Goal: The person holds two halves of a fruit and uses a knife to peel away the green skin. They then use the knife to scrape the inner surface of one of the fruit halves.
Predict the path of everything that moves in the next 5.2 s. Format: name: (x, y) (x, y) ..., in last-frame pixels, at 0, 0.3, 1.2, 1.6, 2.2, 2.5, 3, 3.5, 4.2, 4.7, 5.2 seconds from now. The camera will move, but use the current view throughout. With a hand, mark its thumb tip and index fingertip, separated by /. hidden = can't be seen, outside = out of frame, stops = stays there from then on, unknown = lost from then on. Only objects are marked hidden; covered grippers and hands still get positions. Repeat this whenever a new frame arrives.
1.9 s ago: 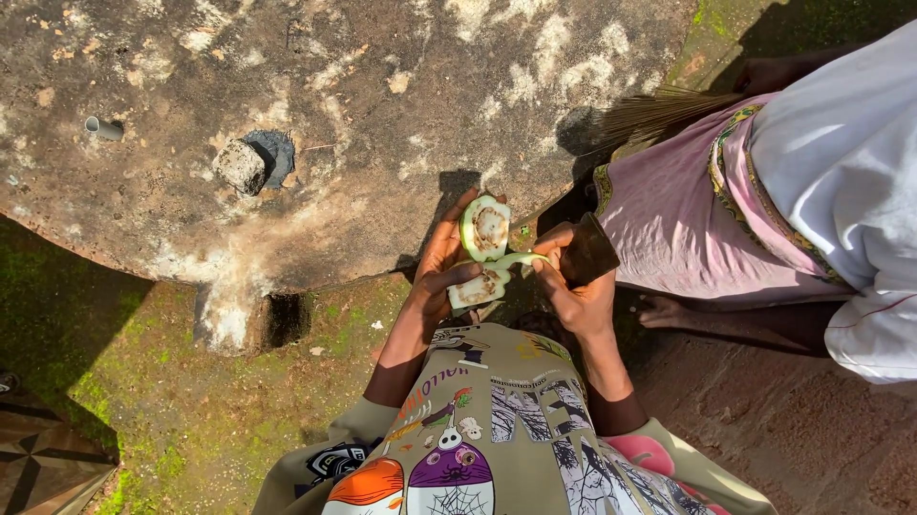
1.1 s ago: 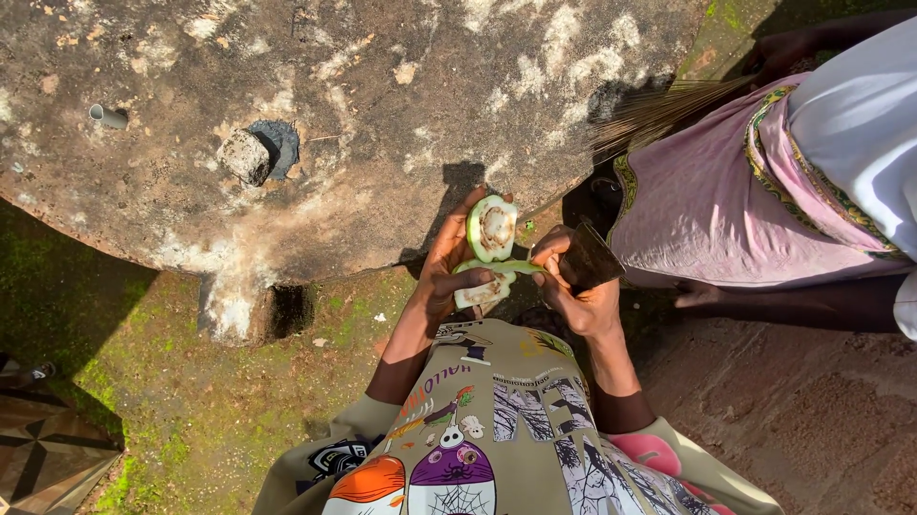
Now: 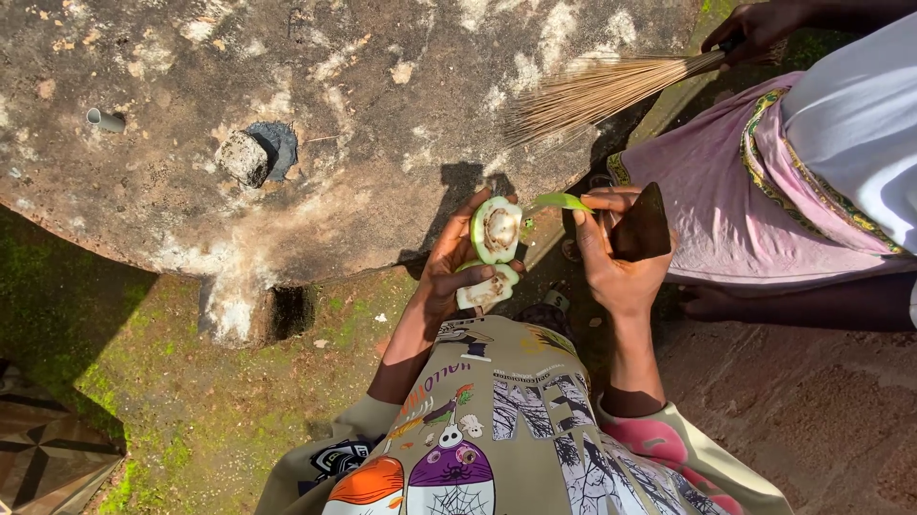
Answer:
green fruit half: (496, 229) (491, 225) (499, 226) (517, 226) (528, 214) (516, 205) (503, 206) (521, 200) (532, 202) (528, 191) (521, 189)
green fruit half: (486, 288) (482, 284) (490, 283) (504, 281) (527, 274) (515, 261) (501, 256) (510, 250) (515, 251) (517, 240) (510, 239)
broad dark knife: (639, 226) (686, 222) (640, 232) (635, 227) (633, 180) (630, 196) (626, 181) (594, 178) (598, 179) (611, 177) (612, 182)
slice of green fruit peel: (562, 202) (591, 207) (561, 235) (572, 250) (589, 226) (587, 235) (559, 199) (541, 179) (547, 183) (557, 193) (553, 205)
left hand: (493, 272)/(485, 193) (491, 269)/(481, 192) (497, 268)/(490, 190) (513, 261)/(504, 190) (533, 252)/(510, 180) (515, 241)/(498, 170) (498, 242)/(492, 177) (517, 230)/(511, 171) (521, 230)/(526, 174) (522, 218)/(521, 160) (515, 217)/(513, 158)
right hand: (579, 214)/(589, 207) (606, 218)/(618, 210) (580, 235)/(585, 219) (594, 240)/(593, 225) (606, 215)/(601, 202) (604, 221)/(594, 210) (582, 202)/(584, 195) (561, 181)/(566, 171) (566, 188)/(568, 176) (572, 195)/(576, 188) (573, 203)/(571, 199)

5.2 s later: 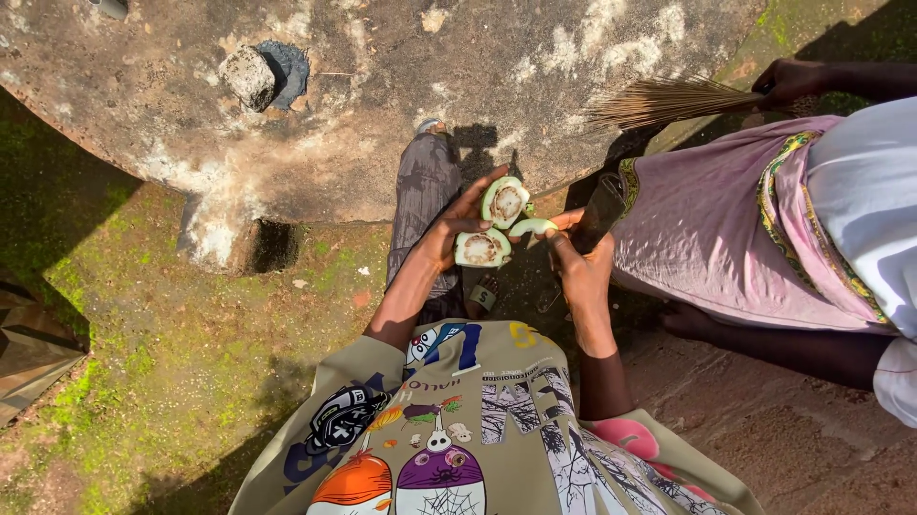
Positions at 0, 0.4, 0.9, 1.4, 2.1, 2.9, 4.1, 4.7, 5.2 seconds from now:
green fruit half: (504, 202) (494, 197) (494, 201) (500, 195) (501, 188) (494, 186) (486, 196) (489, 199) (494, 204)
green fruit half: (481, 249) (474, 247) (475, 249) (480, 245) (482, 234) (470, 233) (469, 245) stops
broad dark knife: (595, 219) (601, 201) (575, 208) (572, 211) (589, 226) (546, 232) (572, 243) (569, 226) (548, 206)
slice of green fruit peel: (532, 226) (537, 206) (524, 213) (520, 218) (554, 212) (498, 253) (538, 245) (540, 227) (524, 203)
left hand: (491, 229)/(505, 167) (478, 229)/(489, 166) (483, 230)/(492, 170) (495, 223)/(500, 165) (491, 211)/(500, 155) (483, 209)/(491, 156) (470, 224)/(480, 161) (465, 229)/(485, 166) (475, 233)/(496, 171)
right hand: (552, 229)/(551, 225) (557, 213)/(561, 205) (537, 220)/(538, 215) (533, 222)/(533, 216) (572, 217)/(578, 202) (534, 239)/(521, 223) (557, 244)/(551, 227) (548, 226)/(540, 228) (518, 209)/(521, 198)

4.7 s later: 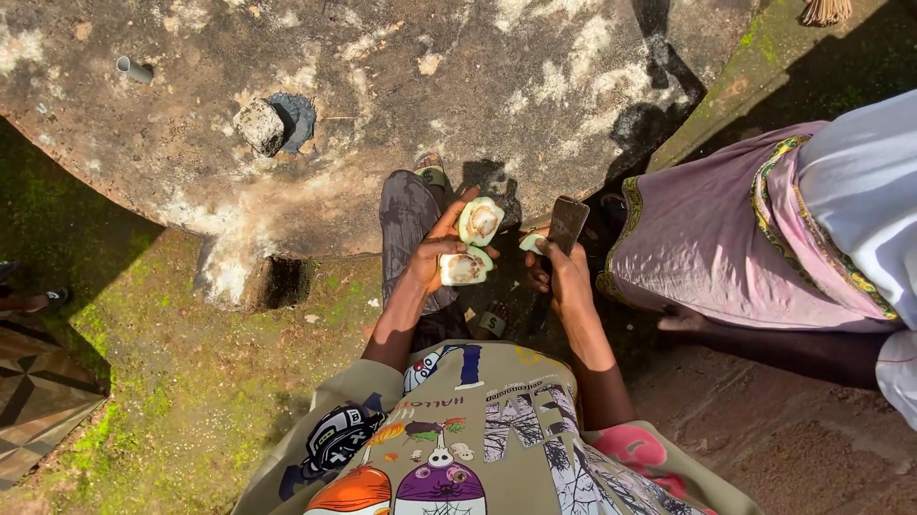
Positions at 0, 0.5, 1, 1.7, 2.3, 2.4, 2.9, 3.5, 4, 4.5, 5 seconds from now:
green fruit half: (480, 220) (484, 225) (489, 227) (494, 222) (494, 221) (492, 220) (494, 217) (491, 218) (491, 217) (485, 206) (481, 201)
green fruit half: (464, 267) (467, 270) (469, 270) (474, 268) (473, 264) (474, 263) (474, 261) (474, 262) (475, 261) (472, 253) (474, 251)
broad dark knife: (560, 240) (535, 222) (564, 226) (559, 239) (549, 214) (541, 216) (563, 212) (545, 211) (543, 204) (547, 211) (539, 207)
slice of green fruit peel: (532, 243) (512, 221) (526, 225) (529, 250) (519, 221) (512, 224) (527, 220) (512, 220) (509, 210) (512, 219) (512, 218)
left hand: (458, 251)/(473, 189) (467, 254)/(484, 193) (471, 256)/(489, 195) (474, 252)/(492, 192) (475, 250)/(495, 189) (476, 249)/(496, 189) (477, 244)/(493, 186) (480, 243)/(491, 185) (480, 244)/(492, 185) (469, 236)/(478, 175) (473, 232)/(475, 171)
right hand: (540, 242)/(532, 244) (507, 227)/(509, 216) (526, 230)/(528, 219) (526, 259)/(528, 243) (523, 230)/(521, 212) (520, 233)/(517, 214) (527, 223)/(528, 212) (514, 227)/(513, 211) (509, 211)/(513, 196) (512, 223)/(513, 209) (512, 224)/(520, 208)

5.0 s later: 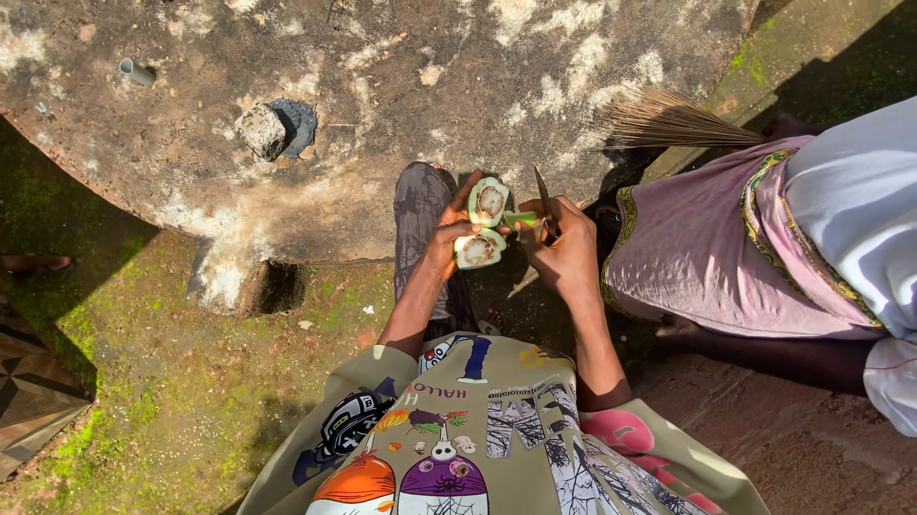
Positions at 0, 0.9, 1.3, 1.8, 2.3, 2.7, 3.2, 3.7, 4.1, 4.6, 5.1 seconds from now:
broad dark knife: (546, 207) (543, 178) (562, 184) (547, 178) (559, 186) (518, 195) (537, 185) (551, 208) (583, 212) (574, 220) (563, 212)
slice of green fruit peel: (519, 217) (519, 192) (532, 203) (518, 190) (528, 198) (505, 210) (515, 204) (514, 207) (524, 226) (525, 226) (512, 228)
left hand: (479, 231)/(482, 172) (478, 237)/(487, 173) (467, 233)/(485, 172) (471, 234)/(485, 169) (468, 234)/(484, 168) (465, 234)/(479, 169) (464, 236)/(477, 169) (470, 234)/(481, 170) (467, 236)/(478, 170) (466, 241)/(477, 174) (459, 238)/(463, 177)
right hand: (519, 224)/(528, 208) (523, 202)/(526, 188) (536, 207)/(537, 194) (525, 195)/(525, 183) (536, 207)/(534, 190) (512, 212)/(508, 204) (538, 217)/(524, 196) (529, 206)/(520, 196) (546, 230)/(535, 213) (545, 235)/(533, 218) (535, 225)/(517, 214)

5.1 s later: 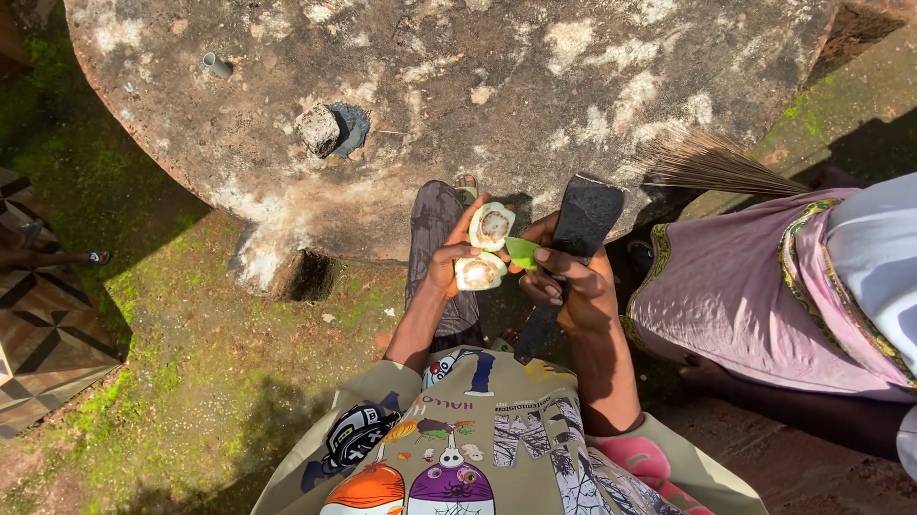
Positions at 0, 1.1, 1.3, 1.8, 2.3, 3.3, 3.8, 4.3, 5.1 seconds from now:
green fruit half: (491, 226) (505, 230) (504, 227) (505, 229) (506, 235) (488, 251) (473, 236) (485, 204) (496, 180)
green fruit half: (480, 272) (501, 286) (507, 282) (504, 285) (497, 292) (463, 306) (454, 295) (479, 250) (475, 238)
broad dark knife: (575, 243) (569, 243) (573, 233) (578, 232) (602, 240) (600, 262) (558, 287) (569, 294) (553, 304)
slice of green fruit peel: (523, 252) (538, 243) (542, 237) (541, 235) (557, 243) (543, 262) (516, 306) stops
left hand: (474, 254)/(486, 196) (501, 265)/(499, 199) (507, 262)/(497, 197) (504, 256)/(496, 196) (495, 269)/(499, 198) (452, 275)/(491, 204) (437, 267)/(473, 213) (465, 223)/(480, 183) (459, 210)/(494, 191)
right hand: (545, 252)/(530, 239) (537, 253)/(543, 237) (536, 244)/(542, 226) (541, 240)/(547, 227) (568, 253)/(561, 231) (558, 266)/(557, 253) (528, 300)/(519, 271) (530, 315)/(517, 260) (522, 313)/(508, 259)

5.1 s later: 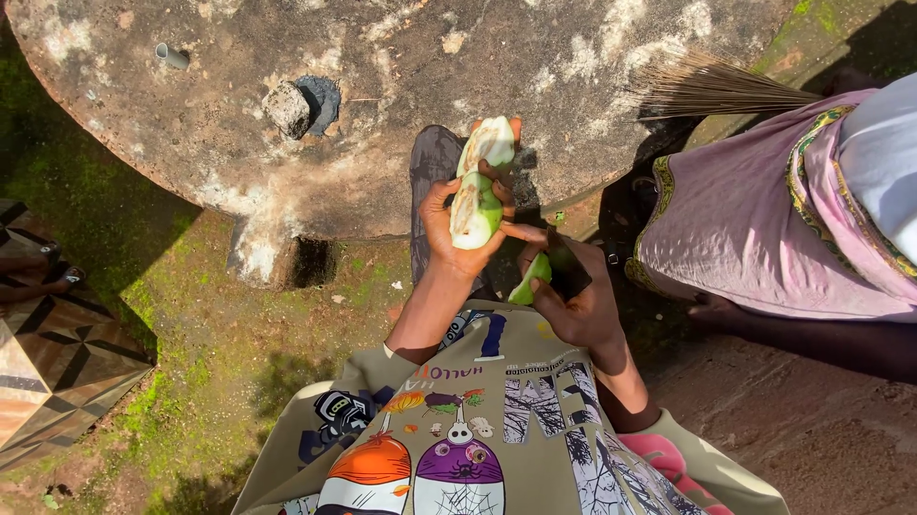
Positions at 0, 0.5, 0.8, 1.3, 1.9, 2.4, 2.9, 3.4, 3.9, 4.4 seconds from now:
green fruit half: (487, 146) (472, 137) (468, 136) (469, 143) (464, 139) (464, 141) (450, 162) (462, 169) (436, 145) (461, 143)
green fruit half: (474, 210) (470, 201) (474, 196) (482, 201) (482, 203) (483, 205) (471, 218) (484, 226) (471, 202) (482, 208)
broad dark knife: (565, 269) (515, 266) (517, 258) (527, 256) (562, 254) (558, 254) (554, 247) outside (678, 53) (710, 54)
slice of green fruit peel: (532, 280) hidden hidden hidden (542, 257) (538, 264) (538, 253) outside (619, 75) (640, 52)
left hand: (453, 184)/(486, 157) (444, 181)/(470, 137) (446, 178)/(463, 127) (454, 179)/(464, 127) (453, 180)/(437, 111) (455, 180)/(438, 110) (444, 197)/(426, 135) (457, 204)/(439, 144) (436, 186)/(402, 125) (450, 182)/(433, 110)
right hand: (534, 283)/(511, 229) (506, 266)/(489, 210) (519, 273)/(497, 205) (527, 280)/(511, 206) (544, 263)/(524, 205) (543, 263)/(525, 208) (543, 260)/(516, 201) outside (633, 67)/(636, 12) (636, 49)/(660, 10)

